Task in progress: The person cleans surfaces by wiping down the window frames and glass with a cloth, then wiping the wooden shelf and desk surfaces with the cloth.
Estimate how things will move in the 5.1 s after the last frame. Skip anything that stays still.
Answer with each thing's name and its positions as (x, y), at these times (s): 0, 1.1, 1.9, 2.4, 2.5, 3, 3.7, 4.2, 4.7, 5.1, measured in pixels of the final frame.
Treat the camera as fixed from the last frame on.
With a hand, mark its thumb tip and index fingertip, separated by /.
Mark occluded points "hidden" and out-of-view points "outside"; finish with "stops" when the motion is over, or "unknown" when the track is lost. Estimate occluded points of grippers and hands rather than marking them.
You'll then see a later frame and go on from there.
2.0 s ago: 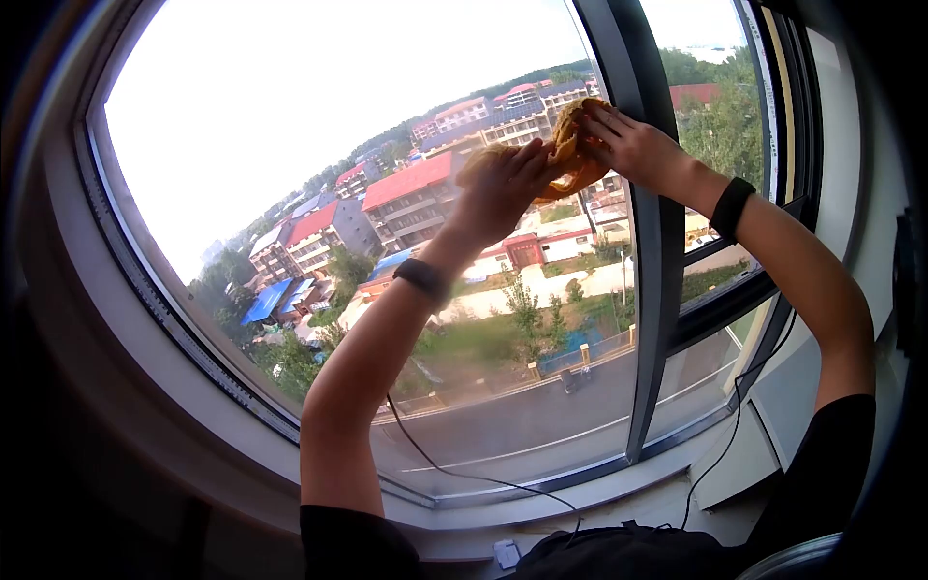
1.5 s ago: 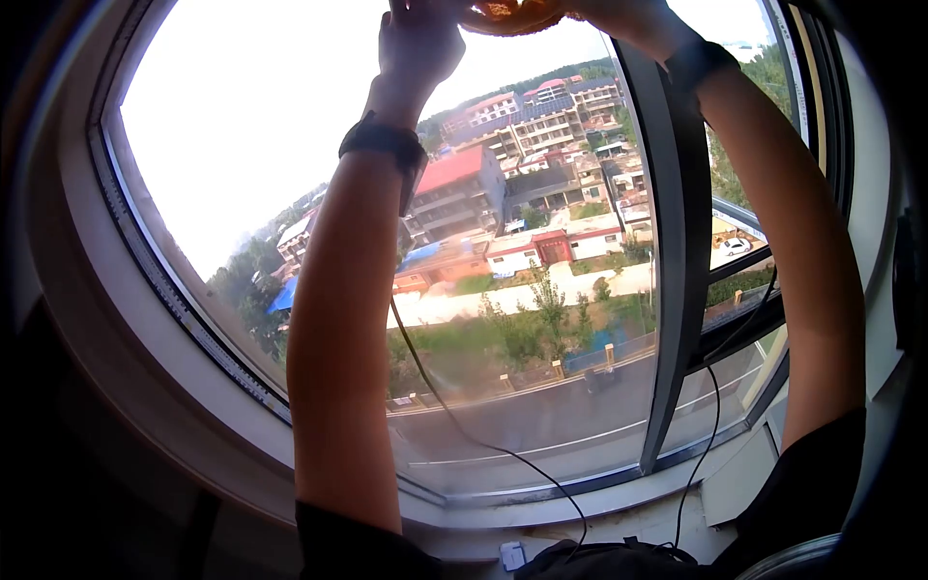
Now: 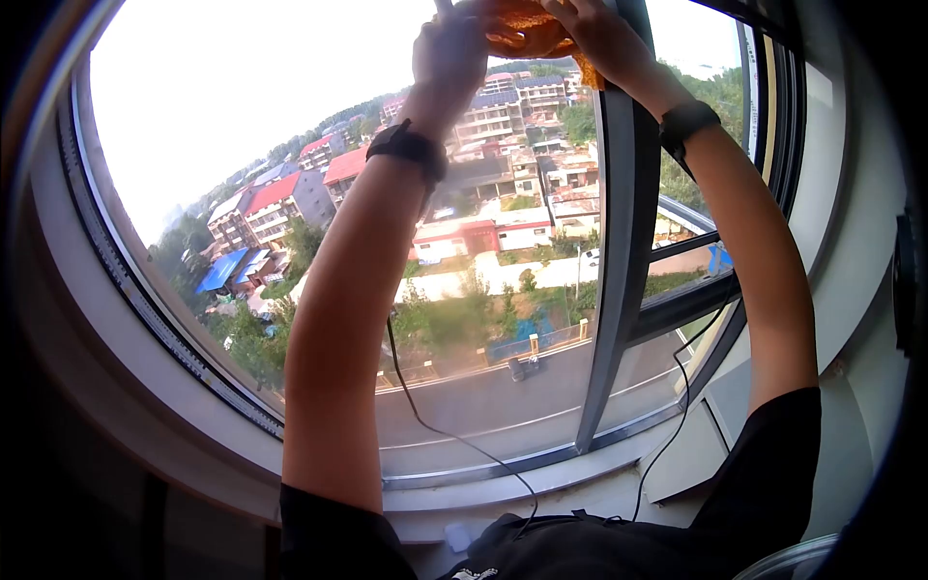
yellow cleaning cloth: (531, 32) (579, 177) (571, 125) (561, 183) (554, 125) (562, 204) (459, 74) (484, 310) (359, 108) (425, 316)
left hand: (469, 39)/(465, 27) (541, 177)/(547, 164) (549, 136)/(556, 111) (531, 213)/(535, 192) (512, 152)/(522, 122) (522, 230)/(534, 210) (412, 97)/(417, 64) (443, 324)/(449, 308) (332, 133)/(331, 108) (396, 334)/(394, 316)
right hand: (561, 30)/(546, 1) (601, 170)/(588, 157) (590, 163)/(581, 130) (590, 189)/(572, 172) (590, 126)/(573, 106) (593, 209)/(584, 196) (496, 74)/(483, 56) (521, 303)/(510, 294) (397, 99)/(385, 87) (459, 312)/(448, 302)

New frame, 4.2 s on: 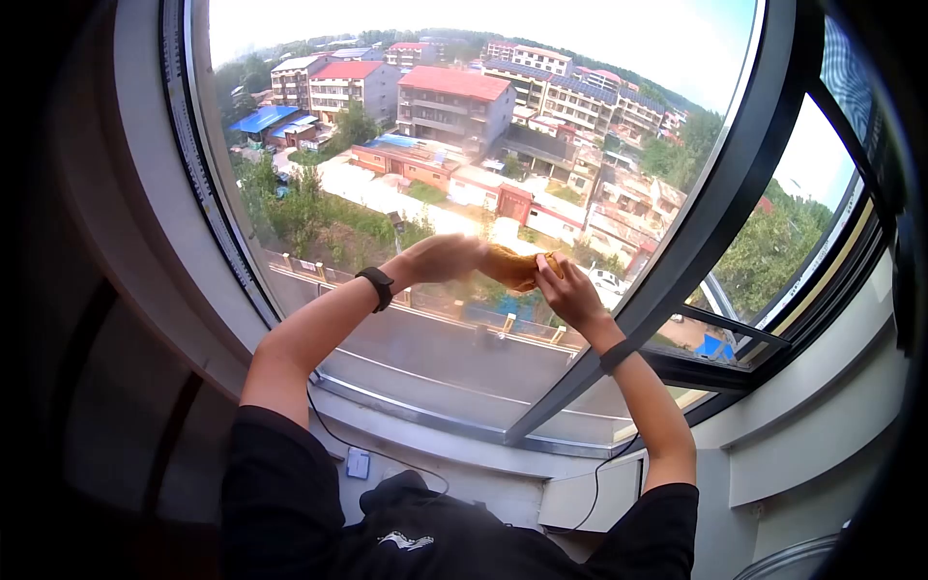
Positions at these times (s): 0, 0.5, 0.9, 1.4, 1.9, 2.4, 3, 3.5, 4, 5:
yellow cleaning cloth: (512, 267) (512, 22) (455, 242) (444, 18) (390, 214) (351, 37) (319, 157) (265, 104) (255, 122) (230, 158)
left hand: (466, 259)/(480, 247) (472, 29)/(484, 7) (418, 245)/(426, 227) (407, 34)/(411, 14) (364, 207)/(370, 200) (340, 64)/(325, 33) (310, 161)/(309, 161) (263, 119)/(251, 101) (261, 135)/(249, 122) (241, 161)/(233, 158)
right hand: (549, 279)/(544, 265) (553, 35)/(548, 19) (489, 255)/(485, 240) (482, 25)/(474, 7) (421, 223)/(417, 214) (374, 41)/(361, 20) (338, 158)/(329, 142) (278, 116)/(272, 97) (265, 123)/(261, 109) (238, 154)/(228, 147)

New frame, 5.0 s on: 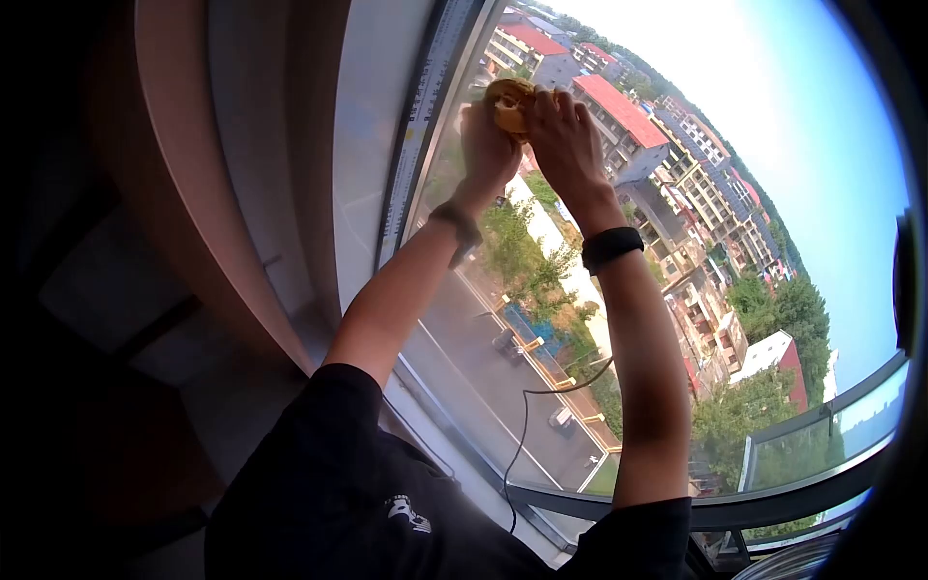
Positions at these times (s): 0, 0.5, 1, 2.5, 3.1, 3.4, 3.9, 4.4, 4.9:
yellow cleaning cloth: (510, 109) (497, 63) (467, 227) (599, 281) (725, 291) (596, 387) (752, 355) (628, 428) (751, 424)
left hand: (514, 120)/(506, 107) (494, 71)/(485, 50) (470, 236)/(462, 216) (586, 278)/(592, 257) (697, 278)/(717, 262) (595, 373)/(604, 366) (734, 334)/(755, 321) (619, 411)/(632, 409) (735, 401)/(757, 405)
right hand: (538, 122)/(531, 102) (521, 86)/(515, 62) (488, 264)/(481, 237) (615, 312)/(615, 293) (738, 315)/(751, 300) (598, 407)/(605, 392) (753, 379)/(769, 363) (631, 442)/(648, 430) (746, 437)/(758, 426)

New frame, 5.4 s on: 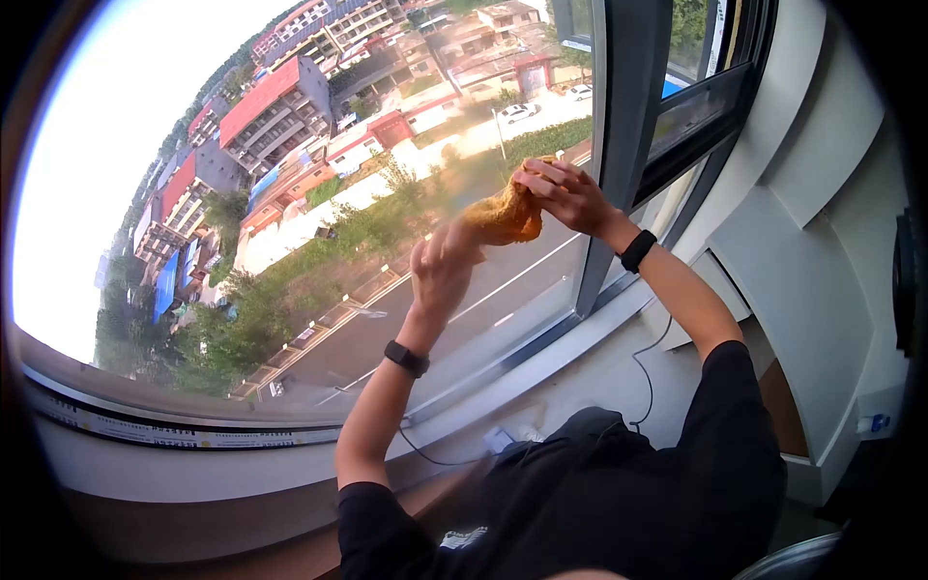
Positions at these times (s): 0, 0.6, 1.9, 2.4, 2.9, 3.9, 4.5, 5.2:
yellow cleaning cloth: (508, 213) (563, 190) (642, 85) (650, 7) (649, 81) (648, 104) outside (633, 67)
left hand: (462, 249)/(473, 230) (527, 224)/(538, 207) (621, 99)/(610, 66) (635, 29)/outside (641, 114)/(628, 68) (656, 138)/(632, 86) outside (661, 86)/(639, 60)
right hand: (537, 195)/(520, 182) (575, 185)/(571, 168) (652, 97)/(661, 67) (655, 16)/outside (649, 84)/(662, 57) (632, 124)/(653, 84) (630, 6)/outside (628, 109)/(659, 71)

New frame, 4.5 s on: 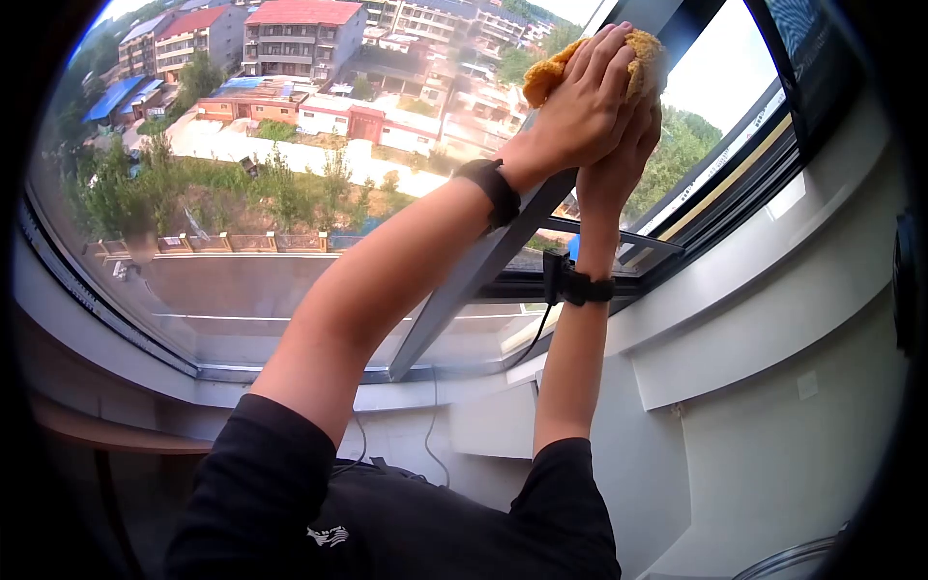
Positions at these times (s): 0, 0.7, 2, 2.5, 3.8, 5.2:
yellow cleaning cloth: (616, 65) (546, 167) (474, 275) (440, 305) (425, 195) (358, 225)
left hand: (641, 102)/(633, 49) (559, 195)/(551, 158) (478, 297)/(470, 272) (396, 327)/(400, 303) (388, 196)/(406, 185) (316, 236)/(326, 212)
right hand: (582, 112)/(643, 88) (520, 204)/(571, 186) (471, 284)/(497, 271) (477, 307)/(483, 285) (459, 213)/(460, 187) (407, 246)/(410, 219)

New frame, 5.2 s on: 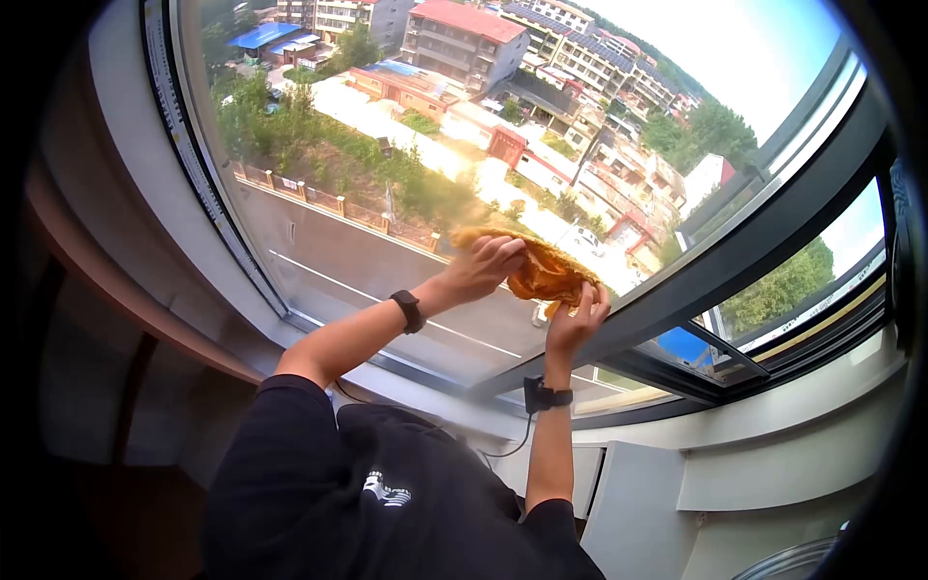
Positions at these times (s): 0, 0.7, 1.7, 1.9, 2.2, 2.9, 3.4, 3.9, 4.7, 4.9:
yellow cleaning cloth: (542, 270) (442, 296) (406, 270) (399, 263) (395, 125) (328, 199) (281, 150) (267, 184) (280, 224) (326, 248)
left hand: (503, 265)/(526, 251) (423, 295)/(429, 286) (385, 273)/(389, 257) (388, 270)/(393, 258) (367, 133)/(363, 112) (334, 209)/(312, 187) (282, 154)/(274, 144) (271, 189)/(271, 185) (267, 238)/(273, 236) (319, 253)/(327, 250)
right hand: (571, 301)/(584, 281) (466, 308)/(463, 294) (413, 283)/(408, 260) (419, 281)/(413, 258) (428, 144)/(424, 113) (342, 215)/(338, 194) (283, 165)/(278, 145) (273, 194)/(263, 171) (259, 231)/(256, 215) (318, 257)/(309, 241)

